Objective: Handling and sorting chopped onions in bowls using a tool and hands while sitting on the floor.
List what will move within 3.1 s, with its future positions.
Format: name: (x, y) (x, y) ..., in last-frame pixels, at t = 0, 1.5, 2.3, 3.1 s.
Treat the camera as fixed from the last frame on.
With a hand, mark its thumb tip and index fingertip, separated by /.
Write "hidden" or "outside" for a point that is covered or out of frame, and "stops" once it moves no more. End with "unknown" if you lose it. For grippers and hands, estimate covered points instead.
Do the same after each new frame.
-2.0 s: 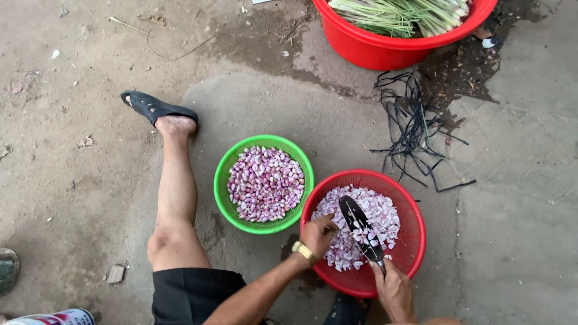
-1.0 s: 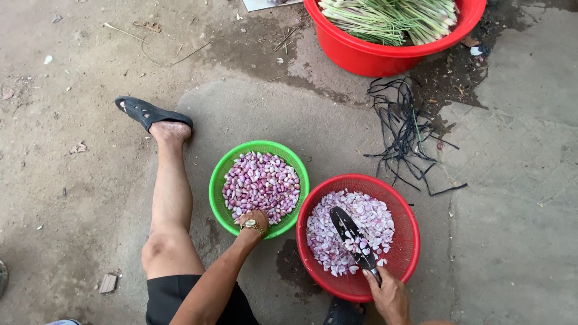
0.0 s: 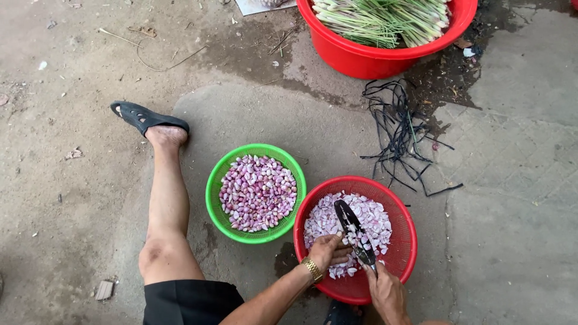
black handheld slicer: (355, 234) (356, 251) (350, 254) (347, 259)
left hand: (339, 236)/(341, 237) (319, 238)/(320, 235) (334, 248)/(340, 253) (338, 254)/(337, 250)
right hand: (369, 270)/(372, 271) (372, 286)/(380, 280) (365, 288)/(368, 287) (364, 295)/(365, 292)

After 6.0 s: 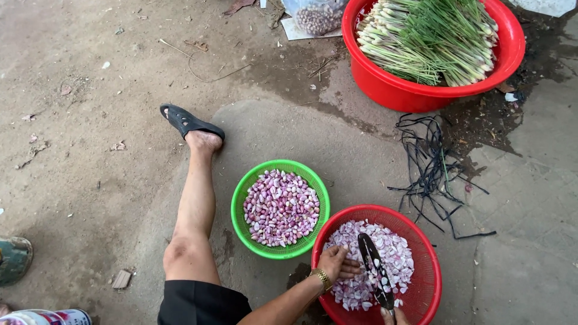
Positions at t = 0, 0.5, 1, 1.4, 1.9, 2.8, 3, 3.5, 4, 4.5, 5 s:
black handheld slicer: hidden (366, 269) (366, 271) (365, 272) (373, 270) (370, 281) (370, 281) (369, 280) (357, 288) (369, 282) (361, 286)
left hand: (345, 248)/(349, 249) (355, 256)/(350, 256) (358, 268)/(358, 266) (360, 262)/(354, 258) (362, 271)/(362, 271) (308, 243)/(307, 244) (257, 238)/(252, 240) (301, 232)/(304, 237) (330, 245)/(342, 262) (352, 271)/(360, 277) (347, 272)/(344, 272)

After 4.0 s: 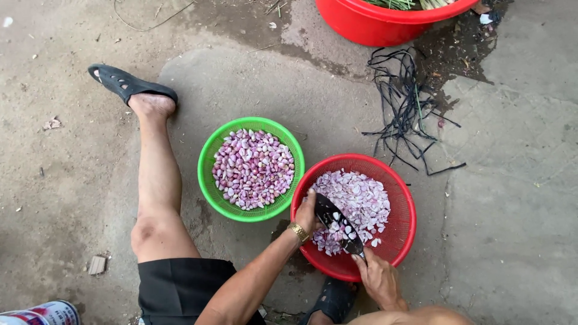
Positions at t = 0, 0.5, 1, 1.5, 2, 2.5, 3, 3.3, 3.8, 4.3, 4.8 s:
black handheld slicer: (339, 225) (350, 216) (343, 222) (343, 224) (342, 226) (354, 221) (355, 211) (355, 209) (345, 211) stops
left hand: (308, 189)/(322, 203) (333, 212)/(341, 215) (328, 212)/(325, 212) (331, 212)/(335, 211) (333, 216)/(335, 211) (263, 186)/(261, 183) (271, 175)/(269, 178) (318, 187)/(320, 190) (331, 197)/(332, 199) (334, 202)/(333, 203) (335, 205)/(335, 203)
right hand: (357, 258)/(364, 252) (364, 252)/(365, 255) (357, 257)/(364, 262) (359, 261)/(366, 261) (357, 262)/(363, 263) (364, 259)/(367, 262) (365, 248)/(369, 250) (366, 246)/(370, 245) (360, 245)/(362, 248) (359, 251)/(364, 250) (358, 251)/(362, 247)

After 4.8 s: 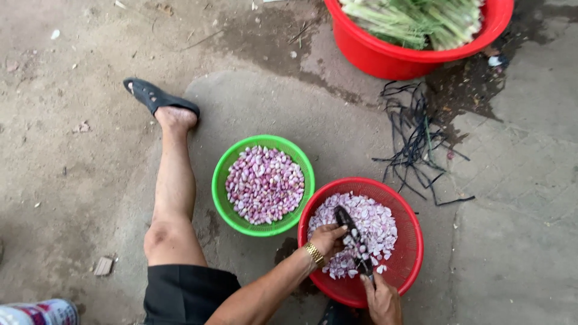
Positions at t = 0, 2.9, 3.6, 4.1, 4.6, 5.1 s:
left hand: (345, 230)/(344, 228) (342, 223)/(339, 226) (271, 194)/(265, 189) (290, 199)/(292, 194) (337, 232)/(340, 239) (335, 236)/(339, 236)

